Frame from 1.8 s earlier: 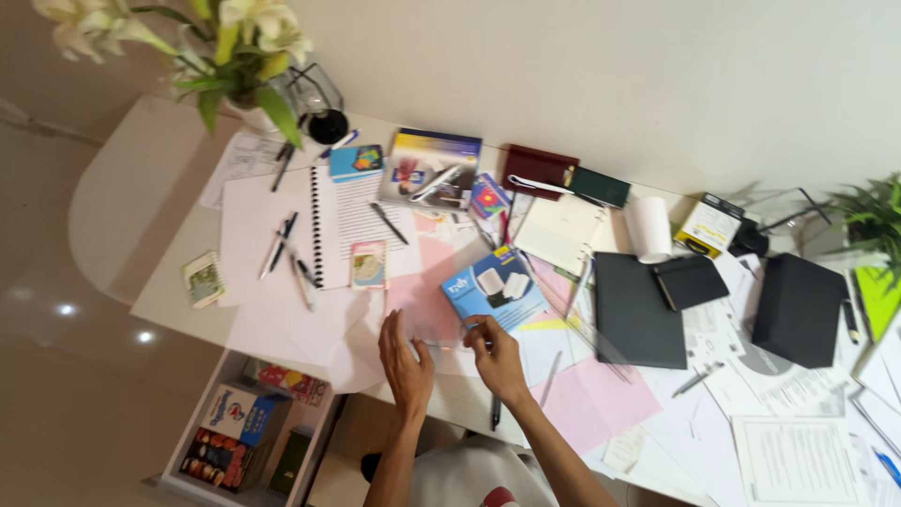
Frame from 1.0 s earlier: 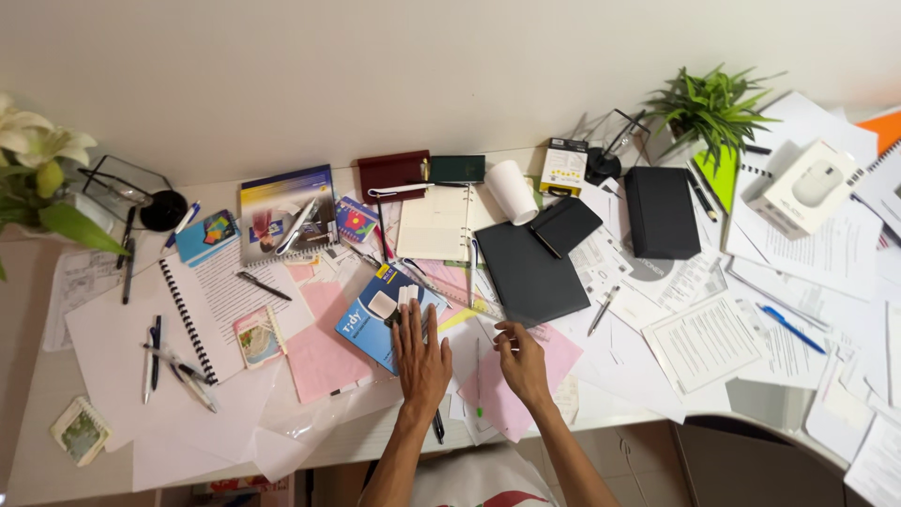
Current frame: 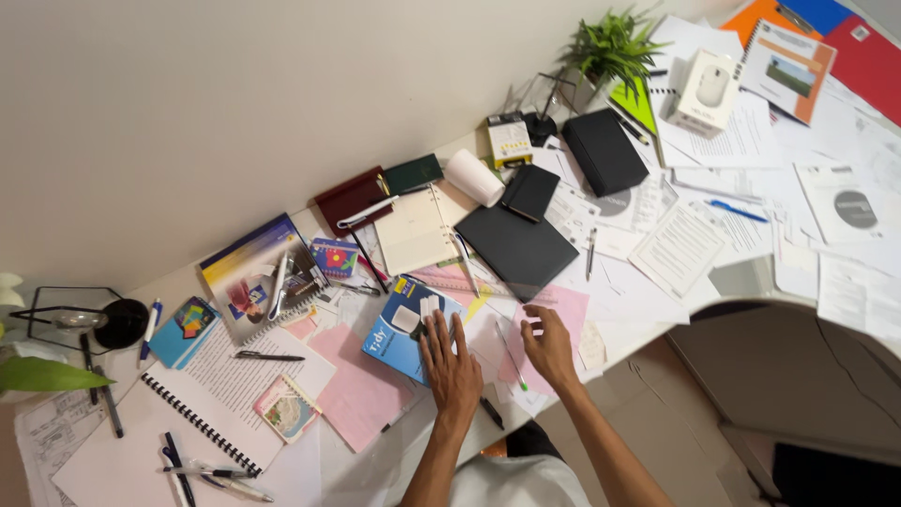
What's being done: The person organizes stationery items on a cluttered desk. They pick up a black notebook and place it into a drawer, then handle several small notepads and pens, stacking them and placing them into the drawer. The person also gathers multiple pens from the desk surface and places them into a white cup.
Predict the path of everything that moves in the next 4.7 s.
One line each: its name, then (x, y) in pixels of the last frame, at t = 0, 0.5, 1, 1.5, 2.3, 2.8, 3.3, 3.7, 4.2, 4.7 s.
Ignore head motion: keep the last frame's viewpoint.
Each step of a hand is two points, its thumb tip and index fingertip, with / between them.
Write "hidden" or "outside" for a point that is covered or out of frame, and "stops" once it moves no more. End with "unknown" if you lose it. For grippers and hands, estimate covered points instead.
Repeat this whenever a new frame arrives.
small black notebook: (529, 192) (529, 192) (538, 187) (547, 207) (482, 285) (442, 339) (432, 318) (428, 318) (425, 316) (418, 290)
left hand: (474, 358)/(452, 314) (488, 339)/(465, 304) (497, 329)/(473, 304) (494, 315)/(477, 290) (458, 307)/(445, 296) (402, 331)/(396, 326) (416, 319)/(389, 317) (413, 335)/(402, 334) (410, 331)/(390, 335) (457, 295)/(388, 301)
right hand: (524, 323)/(526, 309) (544, 220)/(556, 213) (540, 198)/(550, 197) (560, 222)/(557, 221) (503, 264)/(482, 285) (444, 316)/(468, 336) (438, 302)/(447, 315) (431, 248)/(429, 248) (447, 182)/(429, 162) (438, 159)/(437, 155)

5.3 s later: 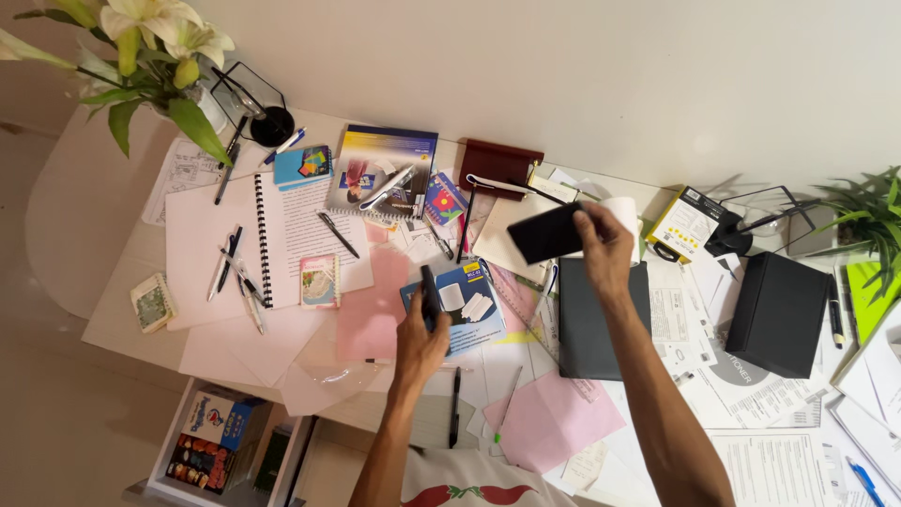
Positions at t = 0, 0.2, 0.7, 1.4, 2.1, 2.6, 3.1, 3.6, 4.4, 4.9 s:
small black notebook: (431, 300) (430, 318) (424, 312) (418, 315) (422, 347) (382, 380) (318, 429) (244, 492) (247, 455) (248, 454)
dark green pocket notebook: (548, 234) (520, 264) (463, 309) (442, 314) (426, 339) (385, 371) (323, 419) (248, 484) (249, 452) (250, 453)
left hand: (443, 314)/(423, 284) (417, 317)/(414, 292) (420, 306)/(422, 293) (431, 317)/(420, 292) (432, 357)/(416, 306) (401, 384)/(349, 337) (354, 424)/(322, 384) (281, 479)/(259, 451) (289, 457)/(289, 454) (278, 467)/(252, 459)
right hand: (578, 216)/(579, 205) (549, 239)/(545, 229) (478, 269)/(472, 268) (478, 275)/(476, 267) (449, 332)/(451, 296) (413, 364)/(407, 324) (359, 406)/(349, 365) (297, 453)/(299, 421) (272, 433)/(275, 411) (288, 427)/(281, 409)

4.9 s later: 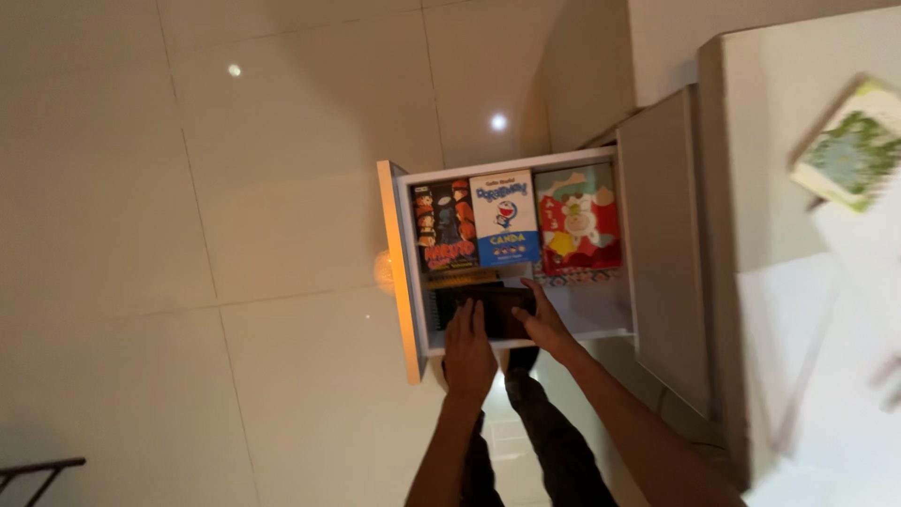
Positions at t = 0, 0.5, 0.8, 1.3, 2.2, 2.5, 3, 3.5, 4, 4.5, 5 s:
small black notebook: (498, 313) (472, 304) (468, 303) (470, 300) (475, 353) stops
dark green pocket notebook: (498, 311) (472, 304) (468, 303) (470, 300) (475, 353) stops
left hand: (479, 340)/(477, 302) (456, 321)/(458, 289) (451, 317)/(453, 287) (455, 309)/(454, 287) (492, 331)/(479, 312) (495, 397)/(479, 363) (514, 443)/(507, 395) outside/(663, 452) (730, 500)/(738, 432) outside outside
right hand: (515, 309)/(523, 279) (492, 312)/(506, 283) (490, 315)/(497, 296) (489, 316)/(497, 294) (500, 330)/(505, 307) (511, 418)/(530, 376) outside/(596, 487) outside outside outside outside

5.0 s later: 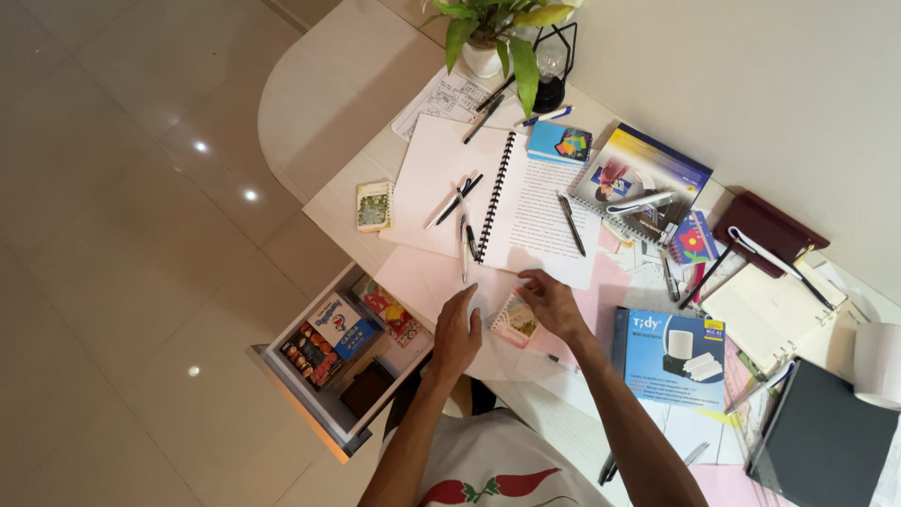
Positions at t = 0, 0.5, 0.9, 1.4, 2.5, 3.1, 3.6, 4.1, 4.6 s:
pink mini spiral notepad: (515, 320) (497, 313) (497, 313) (497, 313) (497, 313) hidden hidden hidden hidden
green mini spiral notepad: (373, 206) (373, 206) (366, 216) (382, 225) (482, 315) (497, 321) stops
left hand: (476, 310)/(474, 285) (435, 302)/(435, 284) (389, 256)/(367, 233) (379, 250)/(364, 230) (469, 318)/(469, 304) (484, 327)/(483, 302) (482, 323)/(478, 291) stops
right hand: (521, 292)/(521, 278) (500, 286)/(499, 280) (449, 281)/(445, 271) (392, 249)/(413, 235) (498, 332)/(504, 329) (512, 340)/(523, 335) stops

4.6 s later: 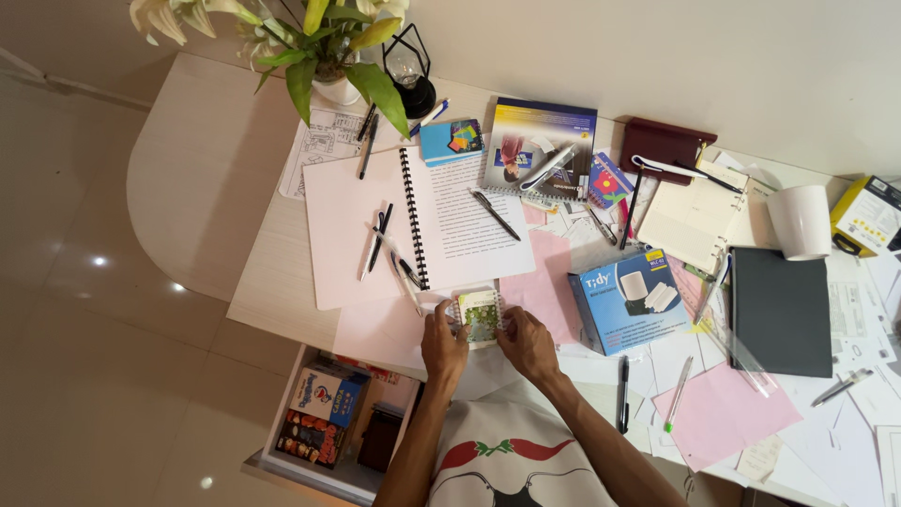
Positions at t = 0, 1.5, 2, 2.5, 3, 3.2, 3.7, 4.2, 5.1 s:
blue mini spiral notepad: (450, 139) (444, 126) (437, 142) (454, 189) (495, 228) (489, 244) (422, 306) (362, 409) (360, 430)
left hand: (469, 329)/(449, 302) (457, 234)/(442, 214) (458, 233)/(442, 211) (465, 236)/(432, 195) (488, 246)/(481, 237) (479, 252)/(481, 249) (410, 318)/(408, 306) (360, 413)/(347, 392) (378, 474)/(377, 462)
right hand: (497, 332)/(507, 317) (464, 139)/(482, 116) (465, 148)/(467, 132) (474, 197)/(476, 195) (520, 225)/(512, 221) (510, 252)/(517, 237) (458, 295)/(450, 287) (413, 374)/(392, 368) (385, 397)/(378, 392)

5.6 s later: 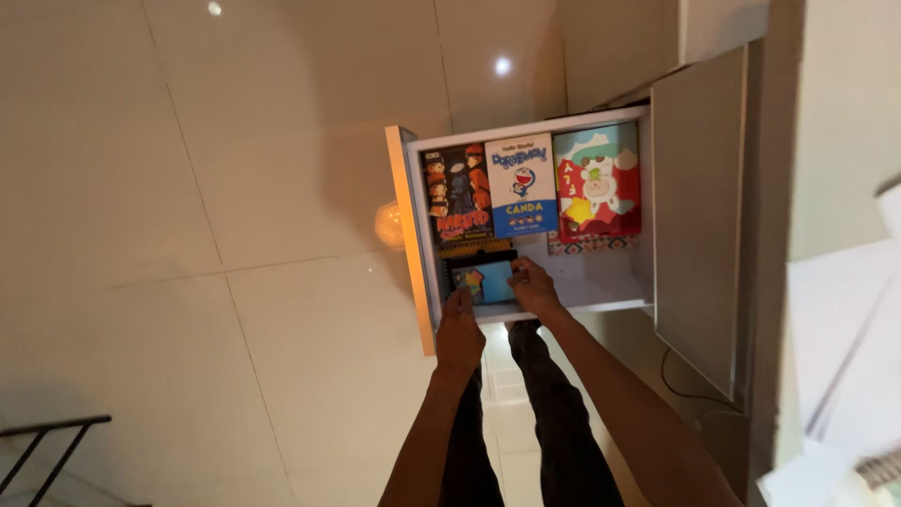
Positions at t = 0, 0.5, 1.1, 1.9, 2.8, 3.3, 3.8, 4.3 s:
blue mini spiral notepad: (483, 283) (483, 276) (485, 304) stops
left hand: (467, 323)/(467, 289) (469, 294)/(465, 267) (509, 318)/(490, 295) (659, 479)/(661, 425) outside outside outside outside
right hand: (514, 277)/(511, 269) (505, 282)/(509, 276) (527, 293)/(535, 288) outside outside outside outside outside

